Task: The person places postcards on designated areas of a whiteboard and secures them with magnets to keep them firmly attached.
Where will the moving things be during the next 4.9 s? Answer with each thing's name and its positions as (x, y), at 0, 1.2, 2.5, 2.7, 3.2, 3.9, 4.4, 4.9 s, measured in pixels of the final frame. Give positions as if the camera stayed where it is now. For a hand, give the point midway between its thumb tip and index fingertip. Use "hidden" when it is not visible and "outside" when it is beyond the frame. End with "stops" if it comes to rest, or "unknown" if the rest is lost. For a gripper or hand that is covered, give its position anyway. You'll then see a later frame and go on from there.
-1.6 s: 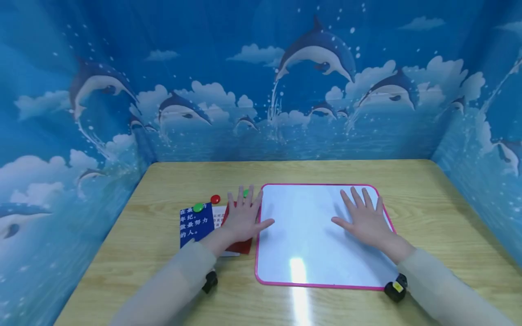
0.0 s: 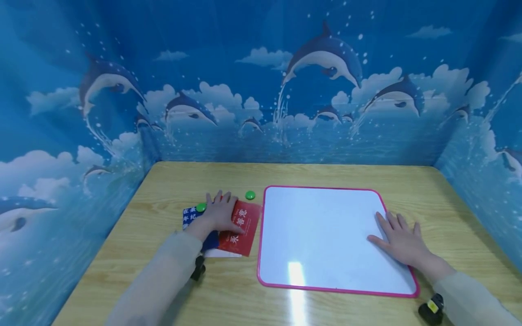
red postcard: (241, 227) (241, 222) (269, 220) (276, 223) (288, 230) (283, 229) stops
left hand: (240, 214) (229, 197) (255, 194) (263, 197) (275, 204) (268, 198) (259, 194) (253, 192)

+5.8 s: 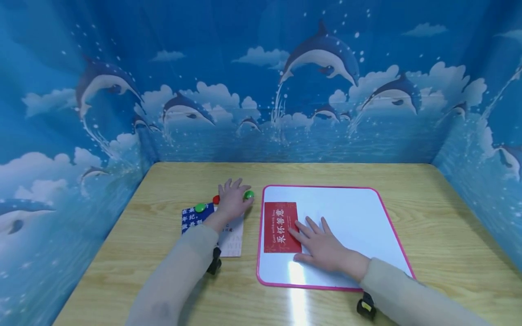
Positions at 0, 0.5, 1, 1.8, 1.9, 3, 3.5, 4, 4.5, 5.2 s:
green round magnet: (249, 195) (249, 195) (250, 194) (249, 195) (249, 195) (267, 197) (276, 200) (279, 203) stops
left hand: (251, 192) (250, 192) (251, 193) (248, 195) (248, 195) (267, 199) (276, 202) (278, 204) stops

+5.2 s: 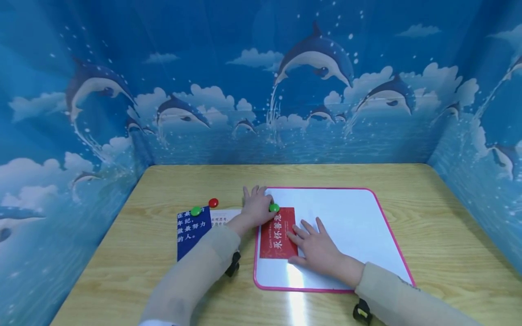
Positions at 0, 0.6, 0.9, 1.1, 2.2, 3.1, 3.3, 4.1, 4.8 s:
left hand: (274, 209) (259, 203) (240, 201) (227, 202) (186, 221) (183, 214) (182, 214) (180, 208) (180, 204)
right hand: (287, 247) (299, 237) (321, 229) (335, 225) (351, 224) (366, 219) (369, 224) stops

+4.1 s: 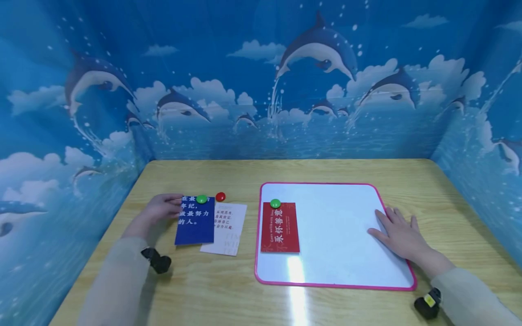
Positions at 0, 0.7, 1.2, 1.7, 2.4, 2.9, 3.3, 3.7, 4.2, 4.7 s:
blue postcard: (196, 220) (195, 218) (198, 217) (213, 211) (247, 208) (272, 211) (292, 216) (305, 219) (314, 224) (316, 227)
green round magnet: (201, 199) (204, 199) (228, 203) stops
left hand: (181, 204) (181, 199) (185, 196) (198, 189) (234, 185) (259, 186) (281, 190) (294, 193) (297, 198) (298, 197)

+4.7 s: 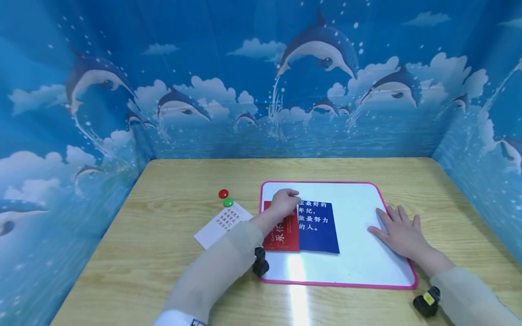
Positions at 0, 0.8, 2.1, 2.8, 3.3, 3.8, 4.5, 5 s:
left hand: (299, 196) (278, 191) (254, 196) (241, 192) (225, 192) (227, 202) stops
right hand: (373, 219) (356, 219) (326, 235) (325, 241) unknown

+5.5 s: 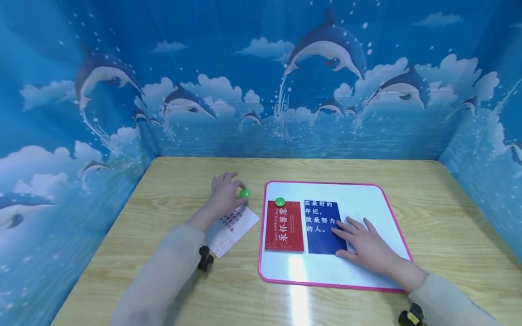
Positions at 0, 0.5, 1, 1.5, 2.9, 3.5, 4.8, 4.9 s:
green round magnet: (244, 193) (276, 189) (299, 192) (314, 198) (323, 205) stops
left hand: (245, 194) (277, 190) (300, 193) (316, 200) (325, 203) (324, 204) (247, 210) (244, 212)

